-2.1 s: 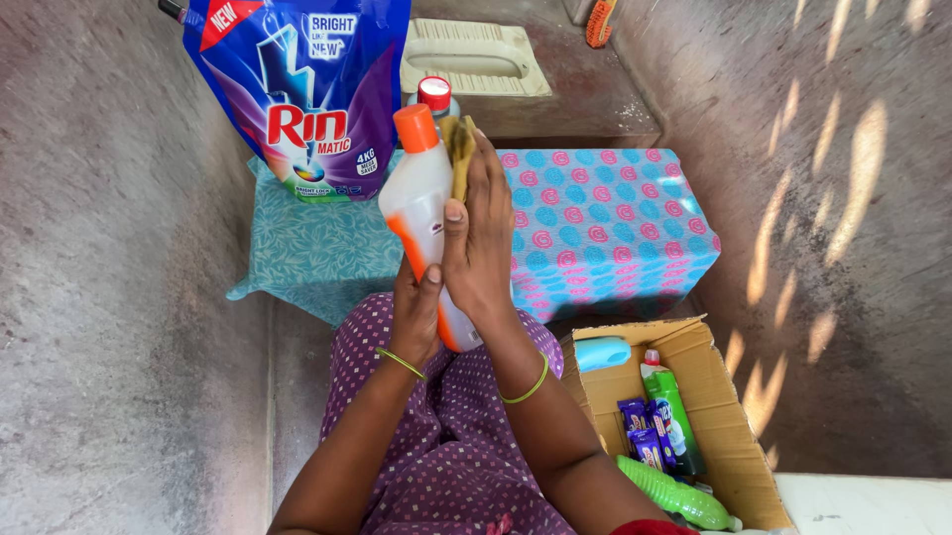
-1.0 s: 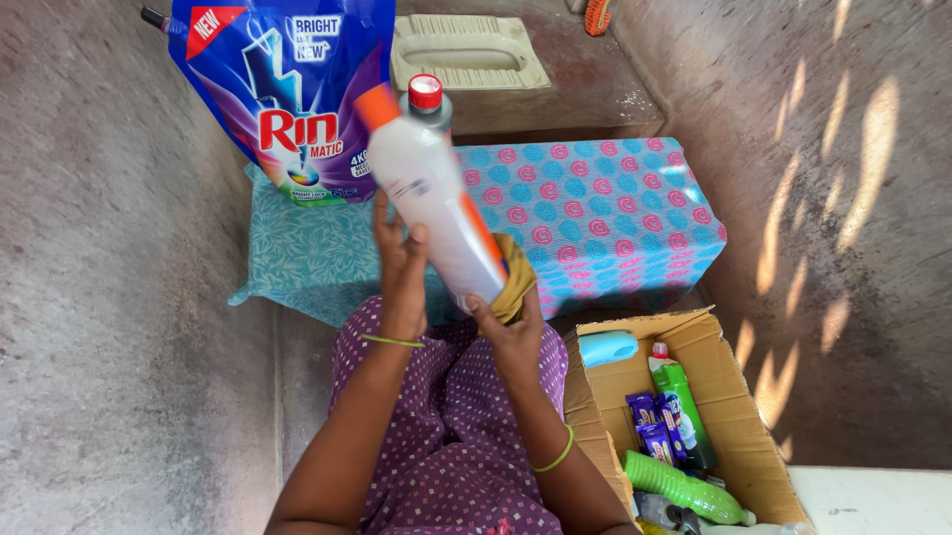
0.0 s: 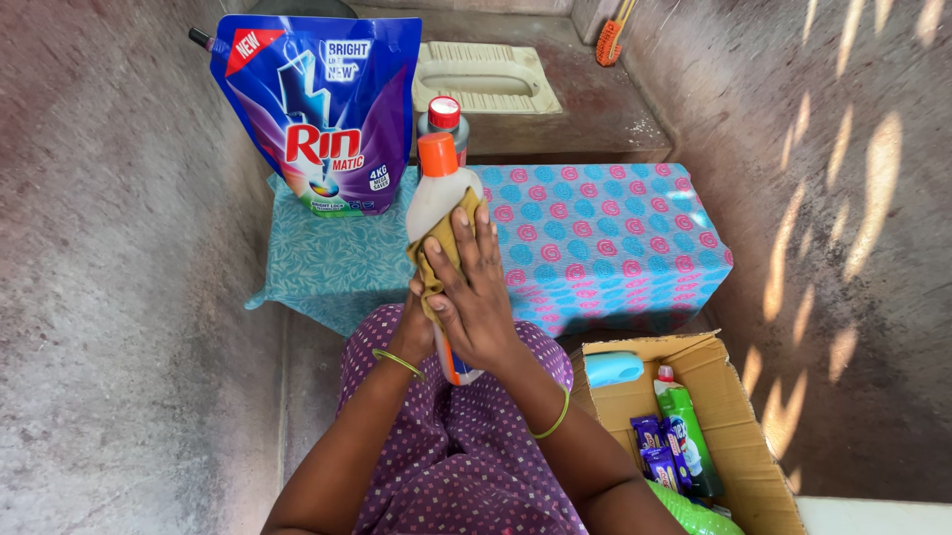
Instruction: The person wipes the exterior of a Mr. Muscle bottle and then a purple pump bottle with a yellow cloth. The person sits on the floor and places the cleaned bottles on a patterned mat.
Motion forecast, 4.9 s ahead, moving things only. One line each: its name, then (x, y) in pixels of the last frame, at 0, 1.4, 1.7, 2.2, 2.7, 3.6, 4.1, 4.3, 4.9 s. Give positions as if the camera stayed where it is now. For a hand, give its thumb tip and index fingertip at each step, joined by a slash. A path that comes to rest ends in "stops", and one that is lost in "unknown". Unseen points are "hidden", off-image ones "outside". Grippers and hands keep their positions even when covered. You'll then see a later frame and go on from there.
white and orange Mr. Muscle bottle: (443, 253) (465, 301) (461, 293) (435, 242) (427, 242) (466, 278) (462, 334) (451, 310) (467, 328)
yellow cloth: (443, 245) (497, 257) (499, 238) (456, 259) (481, 289) (568, 235) (523, 297) (507, 259) (505, 235)
left hand: (433, 275)/(455, 235) (452, 327)/(484, 280) (432, 306)/(480, 268) (420, 272)/(452, 231) (401, 280)/(428, 232) (479, 313)/(446, 259) (467, 364)/(477, 302) (471, 330)/(456, 268) (474, 319)/(475, 287)
right hand: (433, 293)/(428, 240) (522, 228)/(491, 197) (502, 181)/(475, 195) (434, 297)/(475, 242) (484, 303)/(490, 267) (590, 222)/(582, 213) (537, 296)/(528, 285) (520, 273)/(494, 235) (497, 246)/(497, 221)

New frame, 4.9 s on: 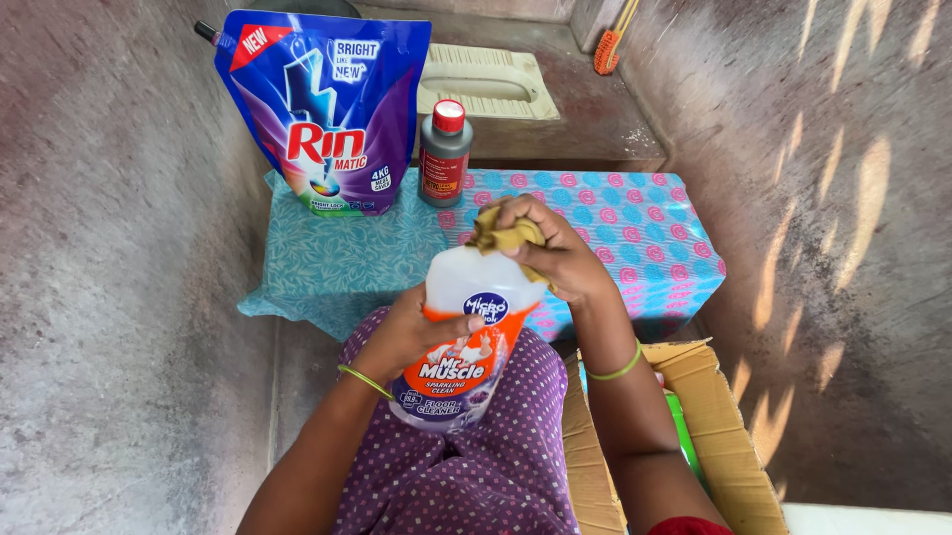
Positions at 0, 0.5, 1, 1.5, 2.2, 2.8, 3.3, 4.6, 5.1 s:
white and orange Mr. Muscle bottle: (469, 330) (459, 321) (463, 320) (466, 313) (471, 316) (469, 317) (473, 317) (499, 322) (488, 304)
yellow cloth: (509, 238) (508, 231) (507, 222) (529, 181) (501, 190) (502, 196) (499, 190) (501, 206) (522, 188)
left hand: (476, 321)/(477, 289) (475, 305)/(477, 274) (485, 313)/(480, 278) (484, 319)/(478, 279) (489, 311)/(481, 284) (488, 311)/(480, 281) (490, 312)/(481, 283) (513, 325)/(507, 288) (506, 309)/(490, 271)
right hand: (501, 248)/(501, 223) (534, 241)/(501, 181) (524, 238)/(512, 202) (539, 205)/(534, 176) (532, 210)/(515, 185) (529, 220)/(515, 192) (526, 213)/(513, 190) (553, 201)/(531, 202) (561, 205)/(539, 193)

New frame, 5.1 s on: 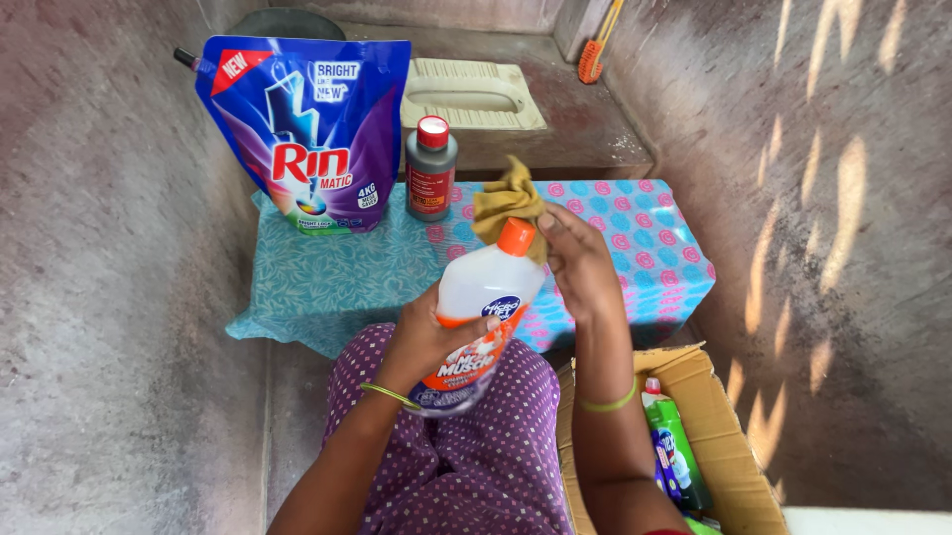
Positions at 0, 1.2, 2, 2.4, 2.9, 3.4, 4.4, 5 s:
white and orange Mr. Muscle bottle: (476, 320) (457, 313) (441, 297) (445, 300) (453, 304) (463, 316) (453, 294) (424, 270)
yellow cloth: (507, 204) (475, 253) (450, 261) (475, 251) (503, 251) (520, 260) (448, 211) (429, 307)
left hand: (494, 325)/(478, 286) (481, 320)/(454, 288) (468, 302)/(431, 265) (467, 307)/(436, 265) (470, 314)/(444, 275) (479, 333)/(458, 289) (436, 274)/(447, 261) (405, 258)/(409, 243)
right hand: (546, 220)/(525, 207) (490, 281)/(484, 256) (467, 295)/(457, 265) (501, 282)/(470, 262) (520, 257)/(496, 246) (518, 249)/(509, 248) (461, 267)/(449, 227) (450, 343)/(406, 333)

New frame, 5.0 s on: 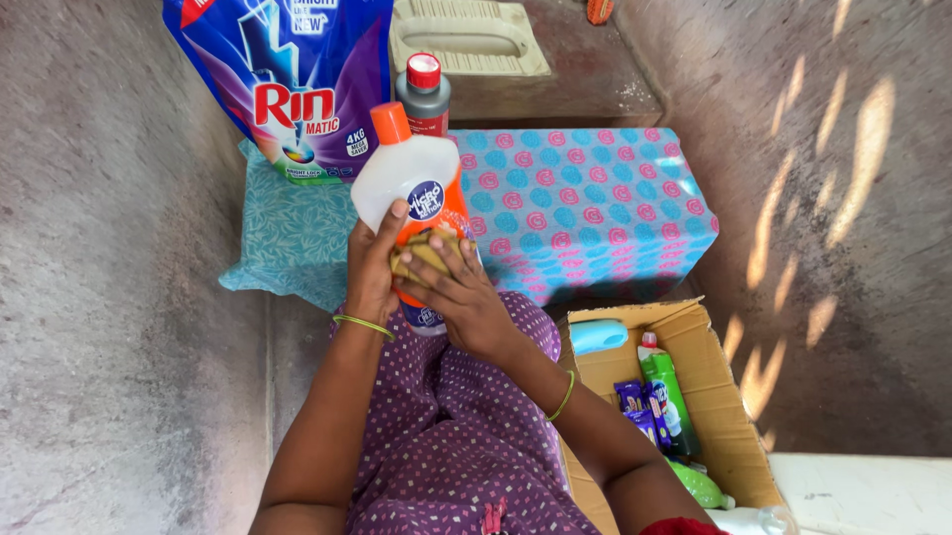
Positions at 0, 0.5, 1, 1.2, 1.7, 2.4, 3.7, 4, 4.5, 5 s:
white and orange Mr. Muscle bottle: (418, 220) (410, 219) (432, 219) (441, 219) (436, 232) (438, 259) (406, 208) (402, 214) (405, 208) (394, 212)
yellow cloth: (424, 257) (463, 313) (472, 335) (469, 331) (475, 323) (434, 140) (401, 312) (441, 333) (474, 303) (585, 247)
left hand: (399, 205)/(403, 193) (378, 199)/(386, 186) (398, 205)/(413, 193) (392, 195)/(375, 182) (395, 226)/(411, 189) (394, 244)/(444, 222) (358, 220)/(426, 199) (346, 208)/(408, 166) (342, 195)/(419, 161) (348, 215)/(397, 176)
right hand: (445, 295)/(400, 283) (490, 341)/(459, 342) (489, 309)/(477, 288) (480, 312)/(492, 277) (484, 334)/(465, 305) (450, 199)/(446, 143) (388, 373)/(374, 343) (434, 360)/(417, 356) (476, 324)/(458, 328) (599, 252)/(606, 240)

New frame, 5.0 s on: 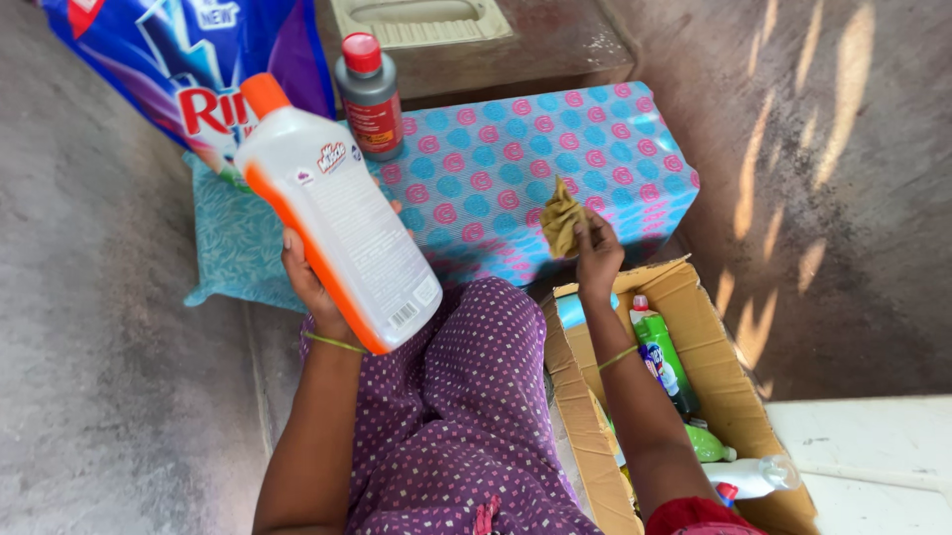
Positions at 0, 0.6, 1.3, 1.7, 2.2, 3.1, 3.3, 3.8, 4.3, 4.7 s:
white and orange Mr. Muscle bottle: (336, 220) (366, 221) (430, 226) (433, 229) (446, 250) (465, 182) (471, 165) (477, 134) (455, 72) (452, 71)
yellow cloth: (562, 220) (577, 192) (589, 196) stops
left hand: (281, 233)/(335, 178) (326, 227)/(373, 190) (452, 240)/(390, 188) (394, 233)/(390, 193) (427, 283)/(400, 221) (451, 218)/(416, 154) (460, 194)/(424, 134) (472, 155)/(436, 104) (450, 96)/(415, 47) (444, 98)/(414, 53)
right hand: (578, 223)/(585, 209) (591, 190)/(602, 176) (441, 282)/(451, 209) (439, 277)/(448, 212) (479, 281)/(468, 243) (511, 200)/(505, 176) (516, 180)/(508, 159) (513, 149)/(509, 129) (483, 84)/(481, 59) (477, 83)/(481, 58)

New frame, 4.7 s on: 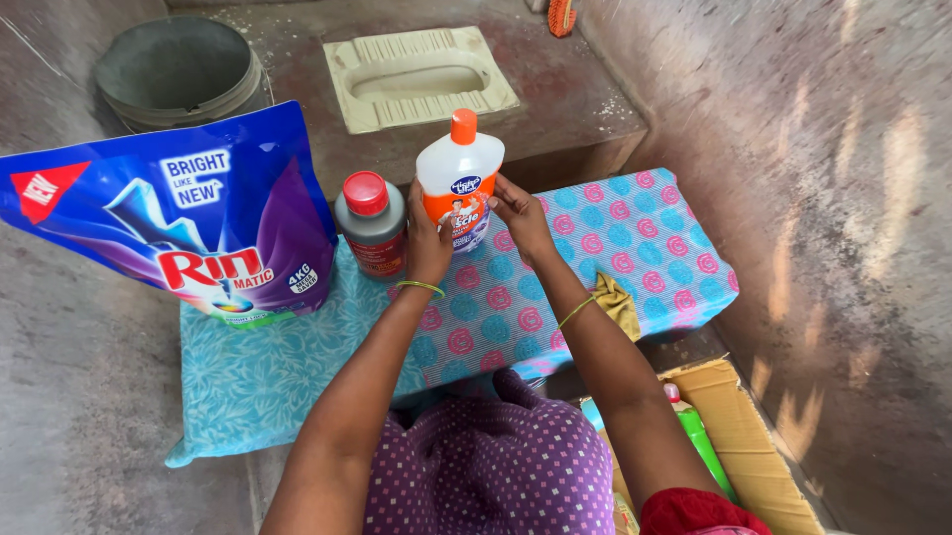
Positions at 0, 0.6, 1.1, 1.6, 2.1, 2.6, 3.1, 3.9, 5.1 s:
left hand: (450, 219)/(416, 177) (450, 221)/(413, 183) (457, 224)/(409, 187) (482, 261)/(425, 220) (498, 323)/(443, 271) (544, 368)/(502, 306) (632, 443)/(616, 373) (728, 522)/(729, 453) outside/(744, 534)
right hand: (487, 201)/(490, 170) (486, 204)/(488, 173) (490, 207)/(497, 173) (510, 244)/(514, 213) (542, 300)/(544, 264) (578, 340)/(578, 304) (667, 411)/(666, 376) (765, 516)/(757, 493) outside

